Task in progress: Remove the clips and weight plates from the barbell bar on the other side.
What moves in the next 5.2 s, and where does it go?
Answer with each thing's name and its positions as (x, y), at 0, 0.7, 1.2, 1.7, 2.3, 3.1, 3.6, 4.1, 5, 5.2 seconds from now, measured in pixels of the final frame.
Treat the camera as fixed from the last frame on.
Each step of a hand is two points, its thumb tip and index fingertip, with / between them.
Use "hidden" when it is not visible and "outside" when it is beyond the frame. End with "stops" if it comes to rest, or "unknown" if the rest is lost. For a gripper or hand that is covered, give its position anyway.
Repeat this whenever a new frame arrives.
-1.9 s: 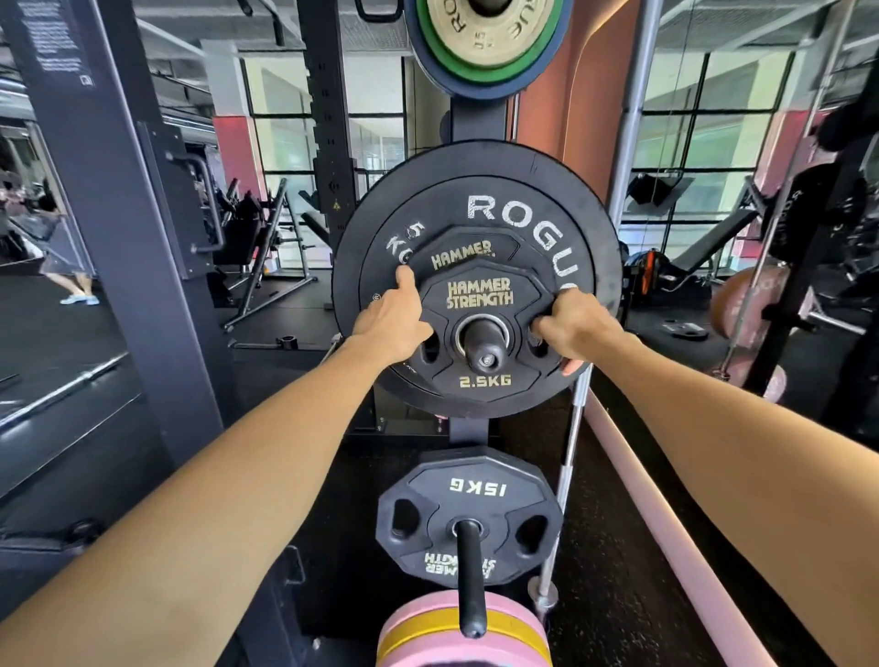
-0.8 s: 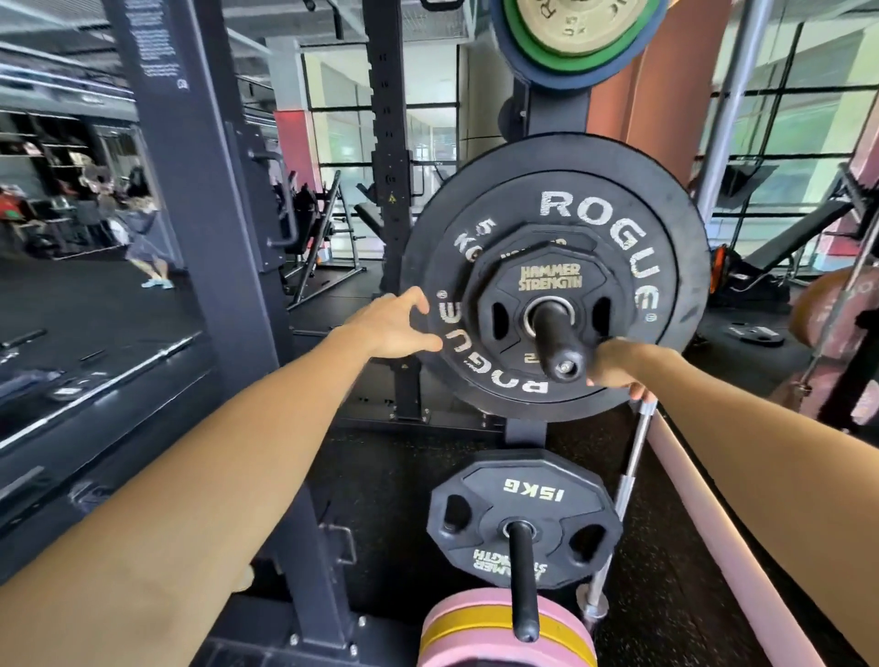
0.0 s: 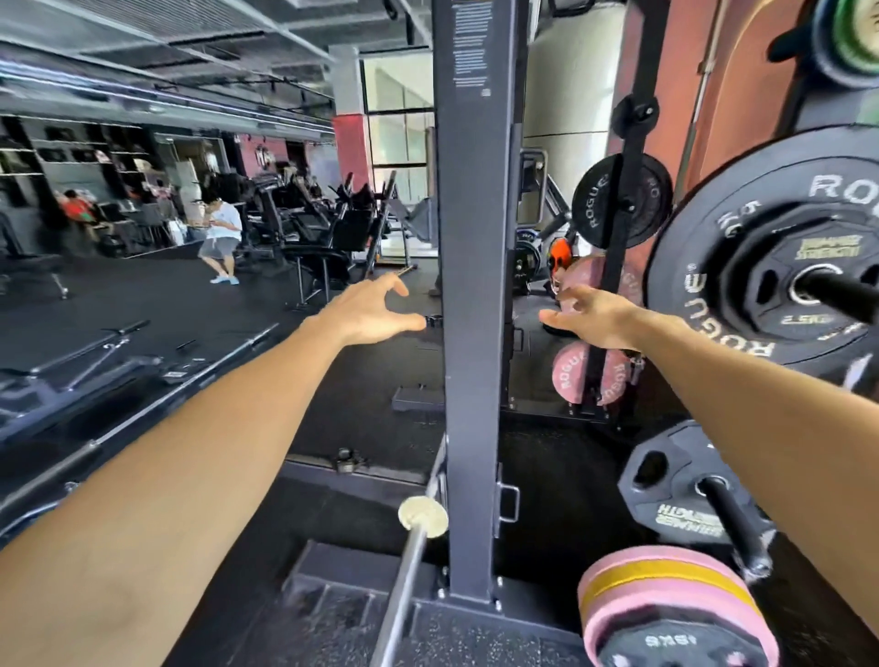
small cream Rogue plate: (423, 516) (423, 516) (423, 516) (423, 516) (417, 535) outside outside (354, 639) (412, 290) (417, 230)
left hand: (425, 320)/(407, 295) (345, 332)/(341, 314) (368, 439)/(366, 422) (399, 522)/(399, 502) (399, 530)/(396, 531) outside/(358, 658) outside (326, 625)/(335, 612) (381, 273)/(386, 265) (385, 209)/(391, 201)
right hand: (538, 312)/(556, 298) (416, 326)/(440, 315) (431, 433)/(450, 422) (442, 526)/(451, 510) (433, 537)/(440, 539) outside outside (367, 645)/(377, 636) (432, 284)/(440, 288) (440, 221)/(447, 229)

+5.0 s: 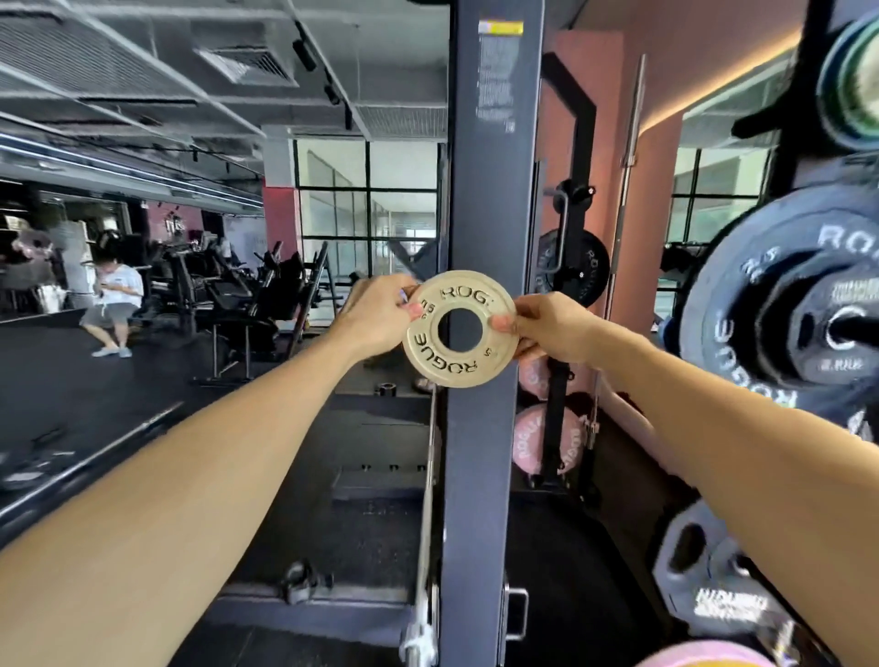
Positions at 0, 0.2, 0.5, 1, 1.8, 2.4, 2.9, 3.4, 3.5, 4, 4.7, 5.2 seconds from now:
black 2.5 kg Hammer Strength plate: (846, 327) (846, 327) (846, 327) (846, 327) (846, 327) (846, 327) (846, 327) (846, 327) (846, 327) (846, 327) (833, 323) outside
small cream Rogue plate: (460, 329) (479, 252) (550, 215) (828, 209) outside outside outside outside outside outside stops
left hand: (422, 305)/(425, 296) (441, 217)/(445, 211) (515, 174)/(518, 173) (813, 172)/(823, 171) outside outside outside outside/(869, 33) (877, 56)/(866, 43) (853, 228)/(809, 228) (801, 317)/(782, 294) (848, 327)/(823, 308)
right hand: (489, 320)/(492, 328) (513, 235)/(516, 249) (600, 193)/(604, 210) outside/(876, 209) outside outside outside outside outside outside outside outside

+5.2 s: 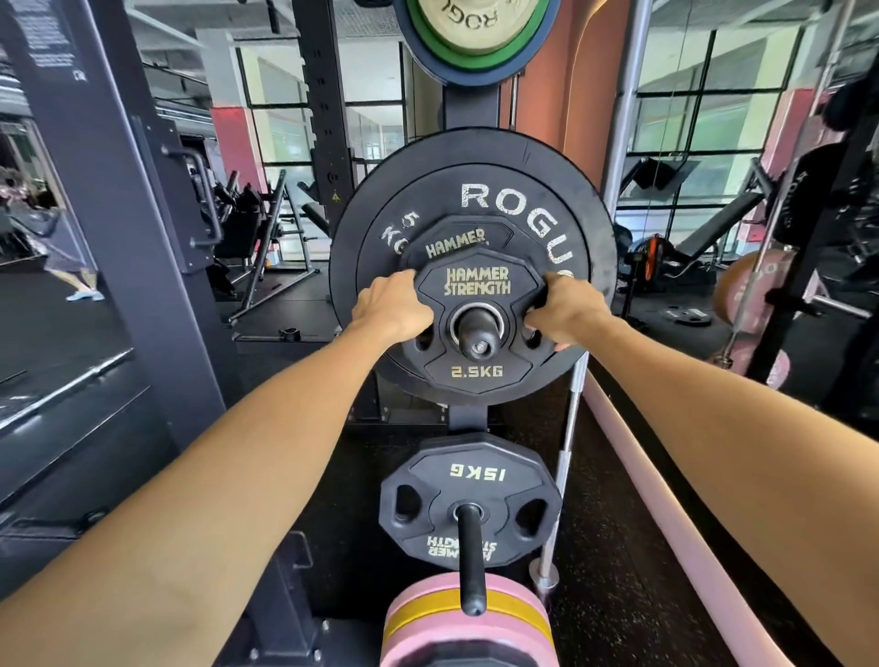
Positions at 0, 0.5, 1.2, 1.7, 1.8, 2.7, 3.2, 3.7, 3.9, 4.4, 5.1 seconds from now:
black 2.5 kg Hammer Strength plate: (478, 325) (467, 365) outside outside outside outside outside outside outside outside outside
left hand: (413, 317)/(414, 292) (382, 344)/(391, 329) outside outside outside outside outside outside outside outside outside
right hand: (531, 317)/(534, 300) (545, 344)/(545, 353) (43, 399)/(84, 389) outside outside outside outside outside outside outside outside

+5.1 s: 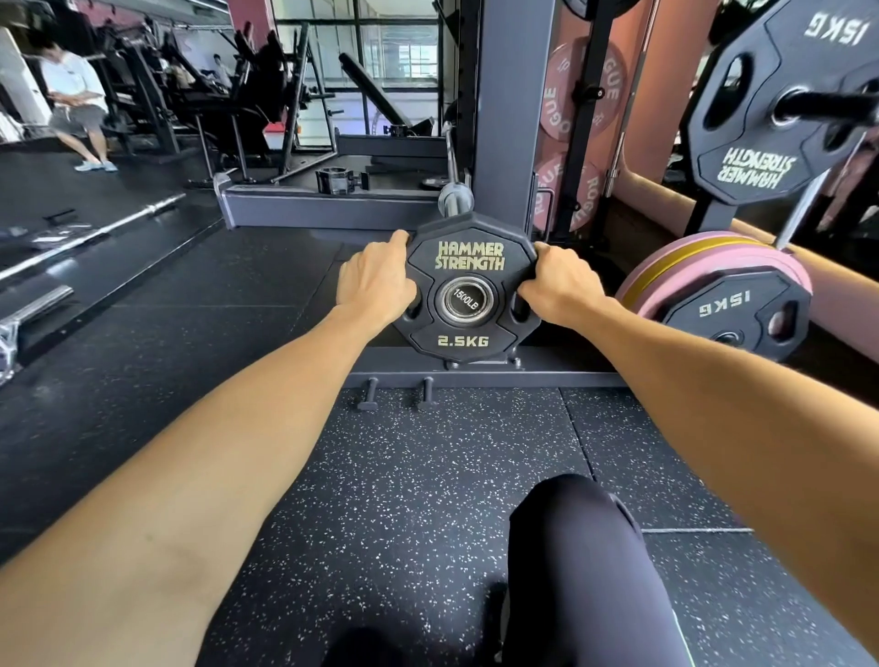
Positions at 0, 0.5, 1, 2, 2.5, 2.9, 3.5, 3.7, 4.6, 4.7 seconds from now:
black 2.5 kg Hammer Strength plate: (467, 292) (464, 276) (466, 272) (459, 223) (458, 205) (457, 202) (458, 193) (458, 193) hidden hidden
left hand: (388, 280)/(396, 244) (398, 266)/(395, 228) (400, 266)/(395, 238) (417, 217)/(406, 204) (418, 200)/(409, 183) (420, 196)/(412, 180) (448, 112)/(430, 93) (464, 4)/outside outside outside
right hand: (531, 286)/(527, 267) (529, 271)/(524, 266) (527, 269)/(528, 263) (496, 218)/(513, 211) (490, 202)/(502, 199) (490, 201)/(501, 197) (511, 116)/(523, 101) (532, 20)/(542, 5) outside outside

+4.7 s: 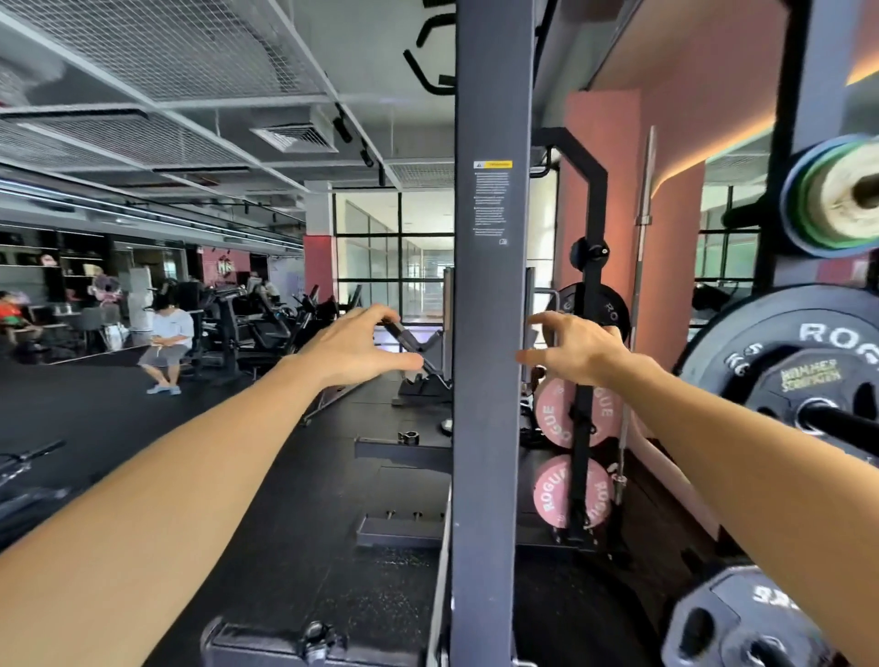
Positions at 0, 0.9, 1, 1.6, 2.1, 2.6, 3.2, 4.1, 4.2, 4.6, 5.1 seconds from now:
small cream Rogue plate: (854, 194) (854, 194) (854, 194) (854, 194) (860, 194) outside outside (641, 129) (603, 134) (512, 202) (450, 316)
left hand: (423, 358)/(404, 317) (855, 316)/(793, 280) outside/(813, 276) (861, 200)/(821, 173) (836, 183)/(816, 196) (873, 167)/(868, 177) outside (578, 87)/(577, 100) (533, 97)/(540, 103) (449, 180)/(452, 190) (386, 314)/(386, 316)
right hand: (518, 344)/(529, 310) outside outside outside outside outside outside (735, 132)/(737, 142) (695, 139)/(703, 147) (576, 210)/(568, 213) (498, 334)/(502, 349)

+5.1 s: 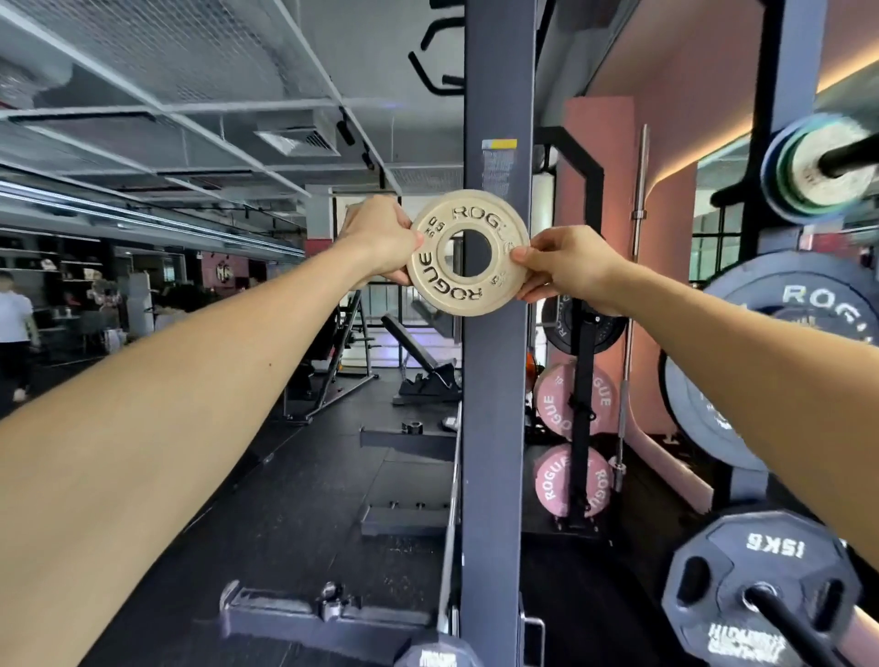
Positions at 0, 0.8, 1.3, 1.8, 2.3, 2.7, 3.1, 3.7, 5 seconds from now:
small cream Rogue plate: (468, 253) outside outside outside outside outside outside outside outside
left hand: (414, 248)/(414, 249) outside outside outside outside outside outside outside outside
right hand: (512, 263)/(515, 276) outside outside outside outside outside outside outside outside

